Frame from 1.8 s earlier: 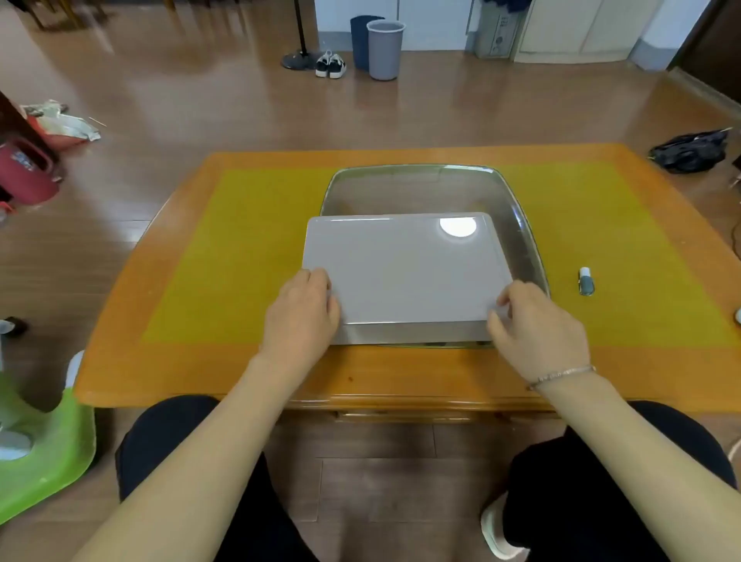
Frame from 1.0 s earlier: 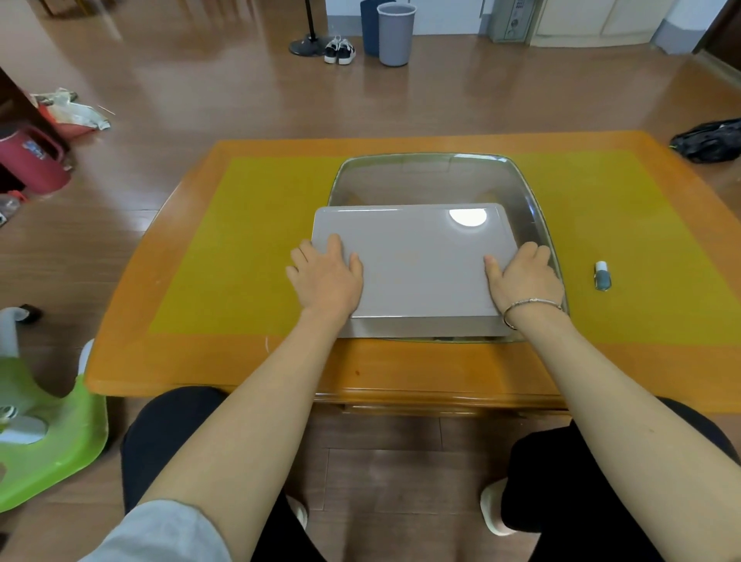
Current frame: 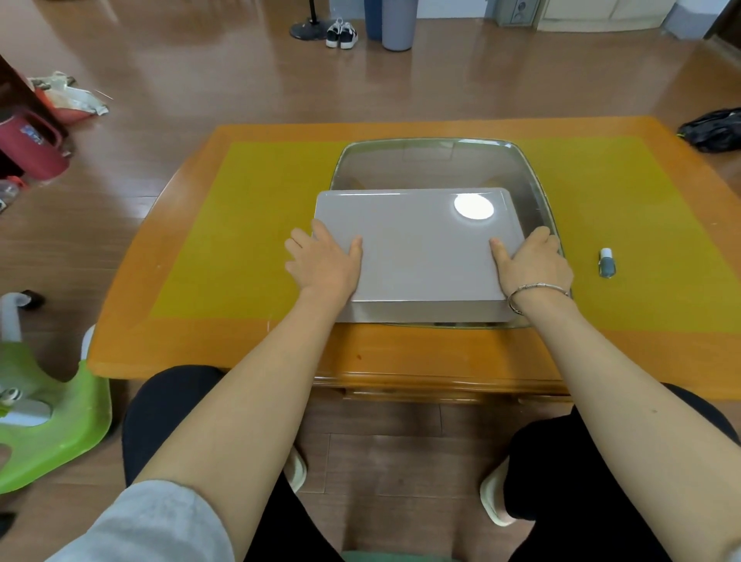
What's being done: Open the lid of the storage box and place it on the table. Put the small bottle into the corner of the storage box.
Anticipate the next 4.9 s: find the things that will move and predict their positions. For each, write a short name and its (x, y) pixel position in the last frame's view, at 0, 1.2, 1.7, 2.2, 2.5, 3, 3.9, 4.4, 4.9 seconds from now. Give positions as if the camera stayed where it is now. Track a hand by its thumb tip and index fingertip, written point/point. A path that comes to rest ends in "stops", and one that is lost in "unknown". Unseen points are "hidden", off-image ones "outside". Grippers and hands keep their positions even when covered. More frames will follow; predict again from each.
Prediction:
grey storage box lid: (417, 243) (409, 129) (315, 123) (264, 158) (242, 187) (216, 225) (249, 262) (242, 254) (235, 245)
left hand: (356, 237)/(315, 233) (300, 173)/(269, 156) (267, 91)/(272, 117) (189, 179)/(178, 138) (151, 214)/(148, 171) (131, 260)/(128, 236) (250, 273)/(227, 258) (296, 287)/(276, 267) (291, 273)/(269, 256)
right hand: (499, 237)/(537, 241) (488, 122)/(498, 123) (381, 156)/(359, 148) (348, 190)/(363, 172) (311, 209)/(314, 207) (323, 255)/(332, 232) (325, 253)/(338, 240) (382, 261)/(392, 250) (388, 271)/(391, 260)

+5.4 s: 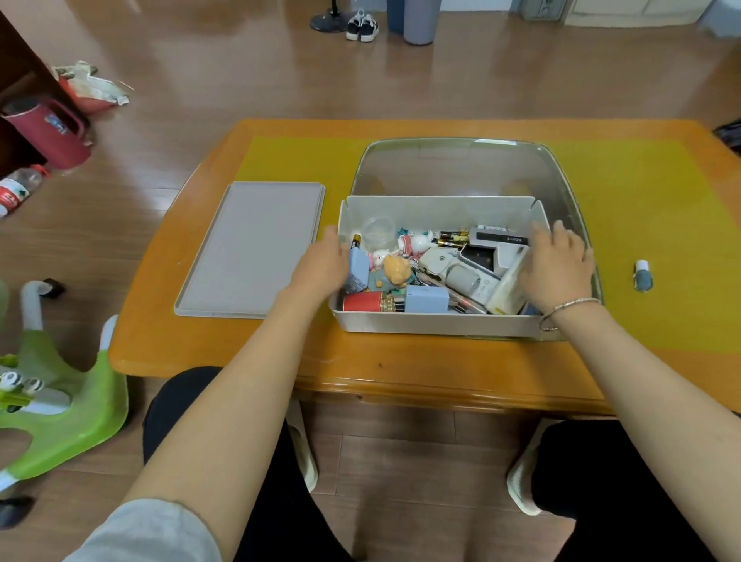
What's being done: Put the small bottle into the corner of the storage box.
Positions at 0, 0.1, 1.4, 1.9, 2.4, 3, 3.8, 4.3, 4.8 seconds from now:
grey storage box: (447, 265) (447, 266) (416, 293) (415, 294) (417, 294) (410, 292) stops
small bottle with white cap: (643, 276) (643, 276) (615, 276) (605, 284) (532, 238) stops
cream remote control: (511, 284) (511, 284) (511, 284) (511, 284) (511, 284) (509, 314) (502, 321) stops
small black and white box: (499, 238) (499, 238) (499, 238) (499, 238) (499, 238) (499, 238) (499, 238) (501, 279) hidden
left hand: (345, 241)/(337, 234) (344, 259)/(338, 237) (324, 271)/(307, 240) (329, 274)/(309, 237) (328, 275)/(308, 242) (516, 336)/(510, 264) (417, 270)/(427, 256) (511, 305)/(499, 259) (503, 314)/(498, 268)
right hand: (534, 265)/(539, 228) (541, 273)/(550, 233) (621, 288)/(613, 280) (608, 295)/(613, 295) (526, 250)/(529, 244) stops

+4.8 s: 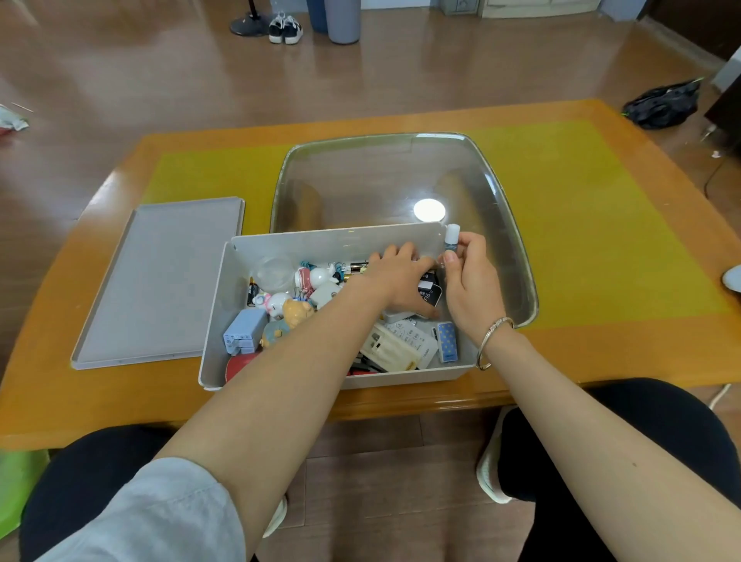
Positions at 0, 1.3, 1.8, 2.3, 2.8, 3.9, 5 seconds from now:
small bottle with white cap: (452, 238) (451, 239) (448, 240) (448, 240) (445, 242) (416, 269) (429, 271)
left hand: (439, 314)/(430, 266) (441, 311)/(429, 269) (425, 317)/(419, 292) (414, 318)/(420, 305) (422, 325)/(411, 306) (418, 259)/(407, 253) (440, 293)/(428, 268)
right hand: (449, 251)/(448, 239) (449, 252)/(448, 240) (445, 254)/(444, 243) (446, 254)/(446, 244) (443, 254)/(442, 244) (451, 266)/(455, 242) (454, 265)/(447, 238)

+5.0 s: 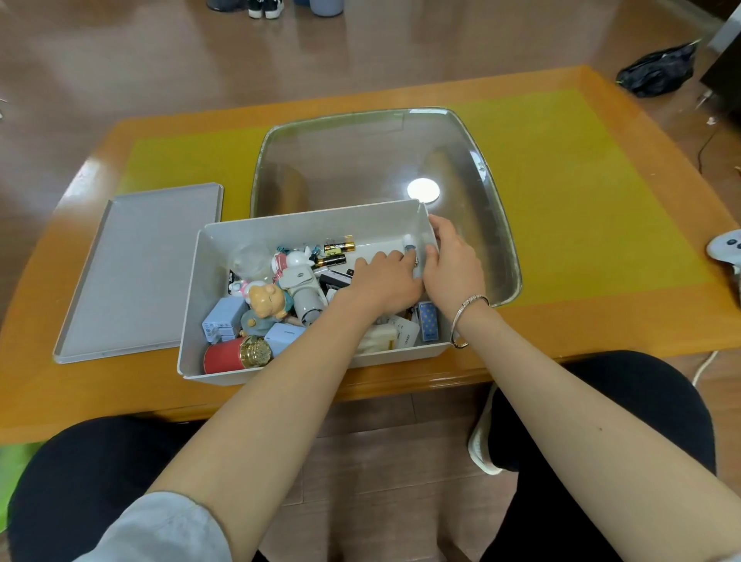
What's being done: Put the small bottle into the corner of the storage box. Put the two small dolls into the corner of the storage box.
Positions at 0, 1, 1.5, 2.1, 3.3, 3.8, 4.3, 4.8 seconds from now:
grey storage box: (314, 290) (314, 290) (314, 290) (319, 289) (328, 290) stops
left hand: (422, 273)/(410, 248) (429, 280)/(415, 247) (351, 258)/(355, 236) (201, 303)/(191, 260) (197, 303)/(186, 268) stops
right hand: (433, 244)/(427, 217) (432, 244)/(427, 218) (431, 244)/(427, 209) (378, 245)/(374, 221) (263, 310)/(250, 282) (334, 260)/(328, 252) (314, 265)/(297, 253) (298, 259)/(297, 251)

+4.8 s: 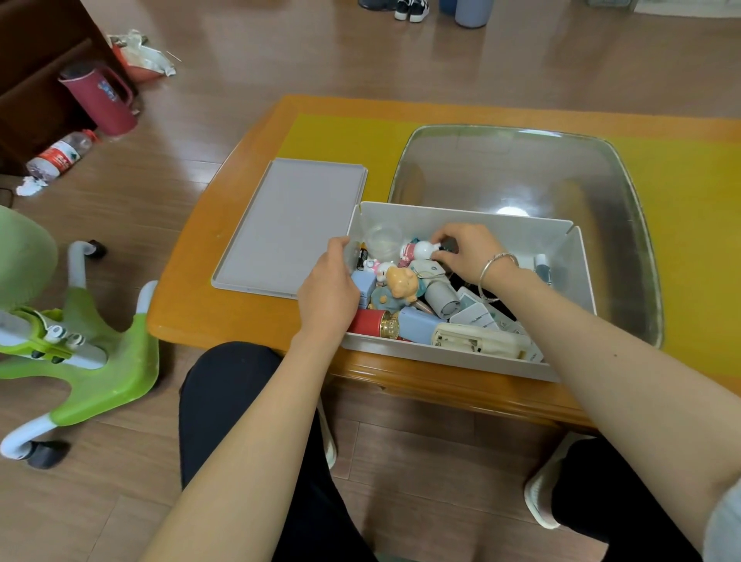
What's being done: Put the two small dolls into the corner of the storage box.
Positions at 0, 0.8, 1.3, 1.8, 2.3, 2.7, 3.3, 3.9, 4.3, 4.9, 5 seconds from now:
white rabbit doll with black hat and pink base: (421, 250) (469, 275) (468, 270) (497, 287) (499, 289) (498, 290) (496, 290) (576, 256) (558, 248) (533, 247) (528, 251)
small white rabbit doll: (380, 269) hidden hidden hidden hidden hidden (393, 226) (497, 239) (505, 248) (488, 238) (490, 241)
left hand: (344, 272)/(341, 238) (376, 257)/(372, 233) (460, 286)/(450, 249) (378, 266)/(391, 254) (382, 274)/(392, 264) (386, 266)/(399, 260) (385, 235)/(393, 201) (503, 248)/(498, 235) (509, 257)/(498, 250) (489, 245)/(485, 228) (492, 248)/(489, 224)
right hand: (434, 253)/(433, 245) (488, 265)/(478, 260) (466, 275)/(469, 259) (492, 288)/(498, 270) (493, 288)/(500, 269) (492, 289)/(498, 270) (490, 289)/(505, 267) (566, 262)/(580, 243) (556, 251)/(566, 231) (522, 251)/(541, 235) (518, 255)/(536, 242)

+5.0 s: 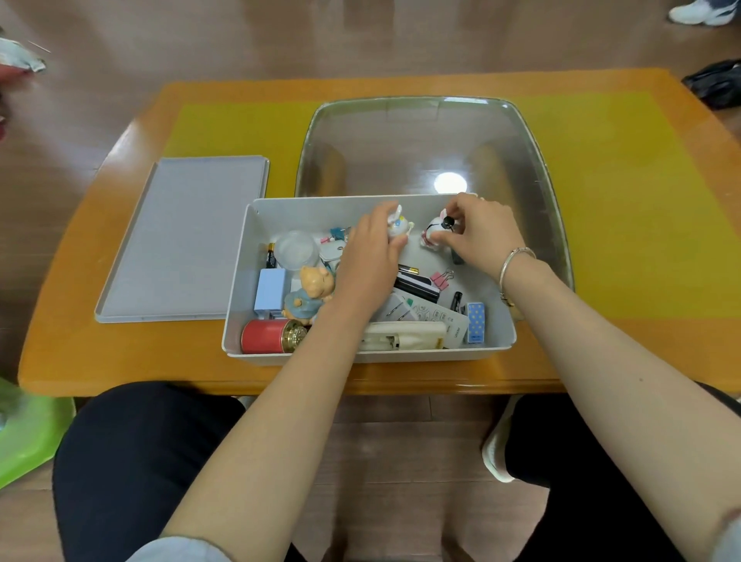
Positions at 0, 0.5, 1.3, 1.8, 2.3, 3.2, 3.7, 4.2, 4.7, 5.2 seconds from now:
small white rabbit doll: (397, 224) (396, 229) (397, 234) (398, 233) (397, 232) (420, 229) (439, 216) (425, 218) (408, 220) (403, 229)
left hand: (400, 232)/(394, 206) (397, 236)/(392, 211) (399, 240)/(395, 217) (400, 242)/(396, 217) (400, 239)/(394, 215) (429, 240)/(411, 211) (410, 250)/(405, 221) (415, 261)/(407, 252) (417, 268)/(396, 262) (414, 262)/(392, 256)
right hand: (429, 234)/(445, 218) (436, 223)/(436, 218) (436, 223)/(443, 215) (452, 216)/(438, 214) (454, 216)/(447, 218) (419, 236)/(419, 219) (436, 216)/(438, 215) (426, 219)/(429, 210) (409, 224)/(407, 210) (414, 232)/(407, 208)

